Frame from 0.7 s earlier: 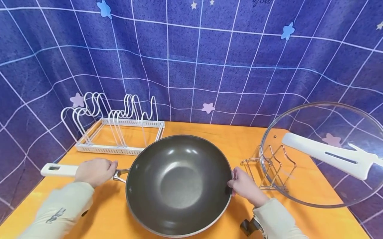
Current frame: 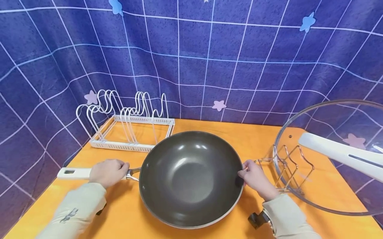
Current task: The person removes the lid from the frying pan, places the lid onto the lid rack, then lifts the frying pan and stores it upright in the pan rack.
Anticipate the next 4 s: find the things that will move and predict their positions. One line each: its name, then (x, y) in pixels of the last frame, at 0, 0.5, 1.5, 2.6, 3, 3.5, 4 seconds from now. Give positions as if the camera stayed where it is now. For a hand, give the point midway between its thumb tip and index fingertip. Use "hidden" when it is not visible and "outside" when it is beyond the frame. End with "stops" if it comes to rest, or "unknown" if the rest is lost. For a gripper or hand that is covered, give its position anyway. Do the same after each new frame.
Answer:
white frying pan with dark interior: (190, 179) (191, 180) (200, 162) (202, 155) (207, 148) stops
left hand: (120, 168) (109, 178) (125, 166) (128, 163) (136, 161) (138, 165) (126, 169)
right hand: (237, 173) (237, 179) (243, 161) (239, 167) (243, 158) (241, 162) (239, 163)

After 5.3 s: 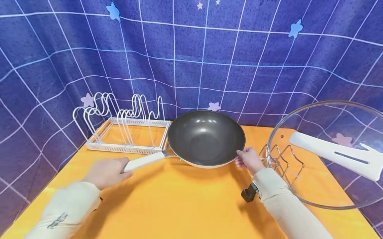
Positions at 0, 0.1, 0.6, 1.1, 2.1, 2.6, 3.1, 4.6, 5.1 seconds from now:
white frying pan with dark interior: (205, 139) (205, 140) (202, 139) (200, 139) (199, 138) (199, 137) (198, 136) (189, 119) (190, 114)
left hand: (126, 173) (127, 177) (139, 190) (156, 199) (177, 174) (179, 177) (185, 180) (188, 174) (191, 172)
right hand: (233, 153) (232, 153) (227, 156) (213, 163) (153, 194) (149, 197) (158, 200) (170, 213) (172, 211)

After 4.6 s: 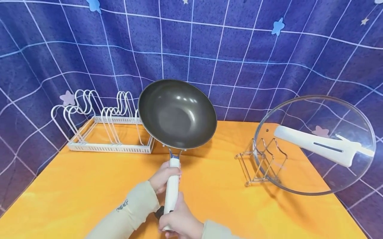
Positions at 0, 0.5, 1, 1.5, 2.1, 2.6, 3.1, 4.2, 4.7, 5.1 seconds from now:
white frying pan with dark interior: (177, 116) (178, 111) (184, 111) (183, 107) (182, 105) (180, 100) (183, 101) (174, 88) (170, 83) (166, 80)
left hand: (177, 171) (180, 169) (183, 168) (182, 165) (182, 166) (183, 164) (183, 165) (179, 156) (177, 155) unknown
right hand: (160, 211) (162, 208) (164, 206) (162, 204) (163, 203) (165, 199) (166, 196) (163, 192) (161, 194) (162, 195)

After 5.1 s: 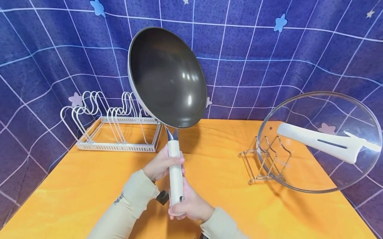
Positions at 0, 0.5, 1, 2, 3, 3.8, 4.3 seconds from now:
white frying pan with dark interior: (168, 80) (166, 77) (164, 77) (162, 66) (156, 61) (152, 60) (132, 61)
right hand: (165, 192) (167, 192) (171, 195) (163, 193) (159, 203) (149, 210) (139, 210)

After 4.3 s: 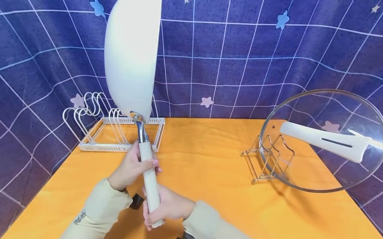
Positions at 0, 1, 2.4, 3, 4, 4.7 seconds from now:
white frying pan with dark interior: (132, 62) (115, 61) (123, 66) (118, 67) (122, 74) (134, 80)
left hand: (151, 155) (139, 147) (140, 144) (139, 147) (142, 149) (144, 152)
right hand: (141, 211) (134, 200) (133, 196) (134, 197) (136, 199) (135, 202)

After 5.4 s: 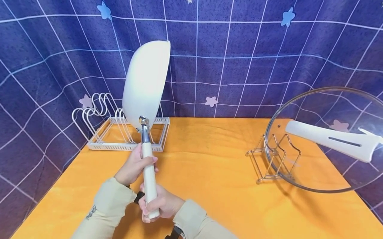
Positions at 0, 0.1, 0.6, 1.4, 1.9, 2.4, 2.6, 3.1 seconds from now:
white frying pan with dark interior: (145, 85) (145, 86) (148, 91) (151, 101) (152, 104) (151, 104) stops
left hand: (151, 154) (151, 154) (155, 155) (156, 161) (156, 162) (156, 160) (155, 161) (152, 162)

